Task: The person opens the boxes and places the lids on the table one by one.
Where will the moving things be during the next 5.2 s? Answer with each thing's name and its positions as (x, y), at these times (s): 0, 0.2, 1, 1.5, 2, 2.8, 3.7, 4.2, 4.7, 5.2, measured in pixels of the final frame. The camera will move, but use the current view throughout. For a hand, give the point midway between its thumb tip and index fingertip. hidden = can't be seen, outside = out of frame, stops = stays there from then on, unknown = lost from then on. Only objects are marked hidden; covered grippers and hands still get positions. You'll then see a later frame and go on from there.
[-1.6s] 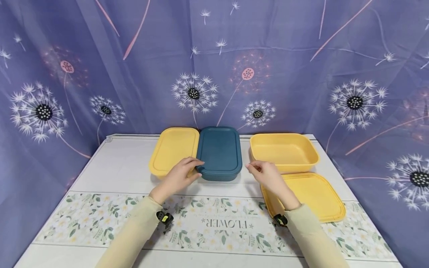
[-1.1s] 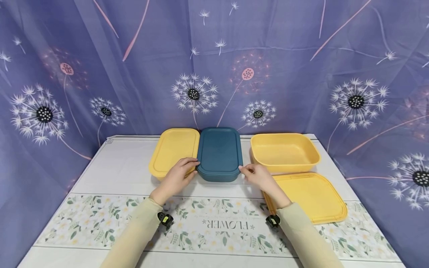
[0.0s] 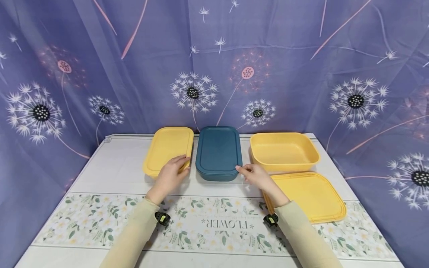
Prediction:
yellow plastic box with lid: (169, 152) (161, 152) (145, 152) stops
teal plastic box: (219, 156) (219, 156) (219, 156) (219, 156) (219, 157) (217, 158) (216, 158) (216, 159) (213, 161) (212, 162)
teal plastic lid: (219, 150) (219, 150) (219, 150) (219, 150) (219, 150) (217, 151) (216, 151) (215, 152) (213, 154) (212, 155)
left hand: (192, 163) (185, 162) (167, 162) (185, 162) (202, 166) (204, 173) (203, 169) (205, 171) (207, 175) (207, 176)

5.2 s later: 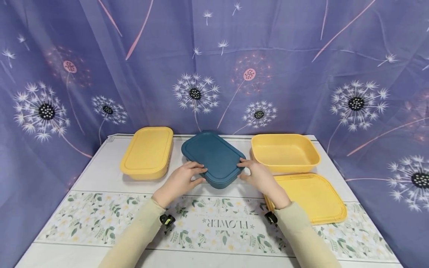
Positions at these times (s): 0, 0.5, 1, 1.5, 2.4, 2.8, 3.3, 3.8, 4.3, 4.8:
left hand: (208, 176) (193, 161) (194, 164) (196, 171) (192, 170) (195, 168) (199, 166) (199, 166) (193, 158) (193, 160)
right hand: (239, 171) (224, 183) (230, 182) (238, 179) (237, 179) (241, 173) (244, 167) (243, 168) (242, 169) (242, 166)

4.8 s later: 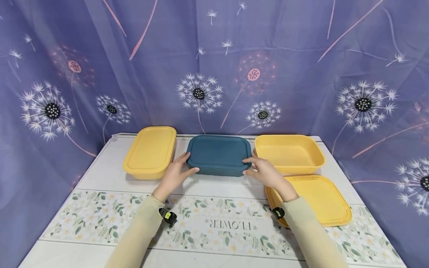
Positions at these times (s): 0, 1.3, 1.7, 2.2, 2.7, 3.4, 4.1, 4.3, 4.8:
right hand: (245, 166) (245, 166) (245, 167) (245, 165) (245, 166) (247, 167) (250, 169) (250, 170) (251, 173)

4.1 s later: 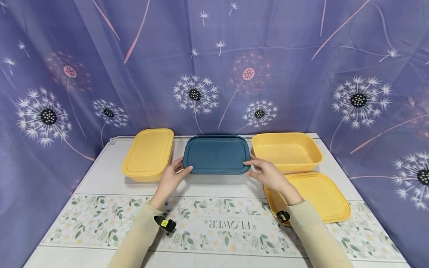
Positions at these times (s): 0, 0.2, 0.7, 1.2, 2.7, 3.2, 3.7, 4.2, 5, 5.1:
teal plastic lid: (217, 155) (216, 157) (217, 160) (217, 161) (217, 164) (216, 165) (216, 167) stops
left hand: (190, 161) (190, 163) (188, 167) (179, 166) (187, 171) (187, 172) (187, 175) (184, 175) (179, 171) (179, 171)

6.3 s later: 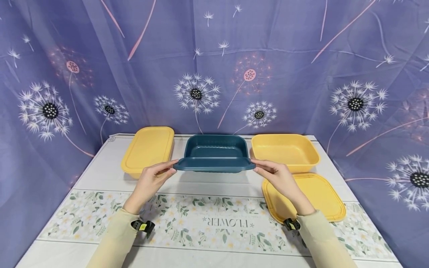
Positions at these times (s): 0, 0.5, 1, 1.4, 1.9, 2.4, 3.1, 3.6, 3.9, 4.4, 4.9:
teal plastic lid: (214, 165) (214, 163) (214, 163) (214, 163) (215, 162) (216, 172) (216, 178) (216, 185) (216, 188) (215, 193) (215, 196)
left hand: (178, 166) (177, 165) (176, 164) (177, 164) (176, 164) (176, 169) (178, 171) (178, 177) (179, 180) (179, 183) (183, 185)
right hand: (255, 165) (255, 165) (255, 163) (257, 163) (260, 163) (260, 164) (258, 166) (255, 171) (253, 171) (251, 176) (251, 178)

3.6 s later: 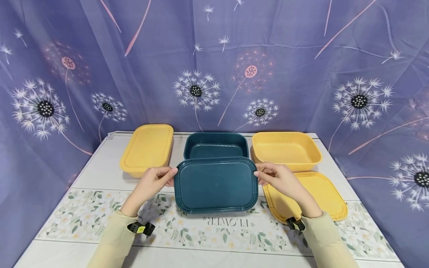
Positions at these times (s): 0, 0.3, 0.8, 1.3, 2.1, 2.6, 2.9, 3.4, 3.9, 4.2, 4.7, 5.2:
teal plastic lid: (216, 185) (216, 188) (216, 192) (216, 195) (218, 196) (219, 195) (219, 195) (221, 195) stops
left hand: (178, 177) (179, 180) (179, 183) (183, 185) (185, 182) (186, 183) (187, 184) stops
right hand: (256, 171) (254, 170) (252, 175) (251, 177) (255, 180) (254, 181) (254, 182) (256, 181) (256, 182) stops

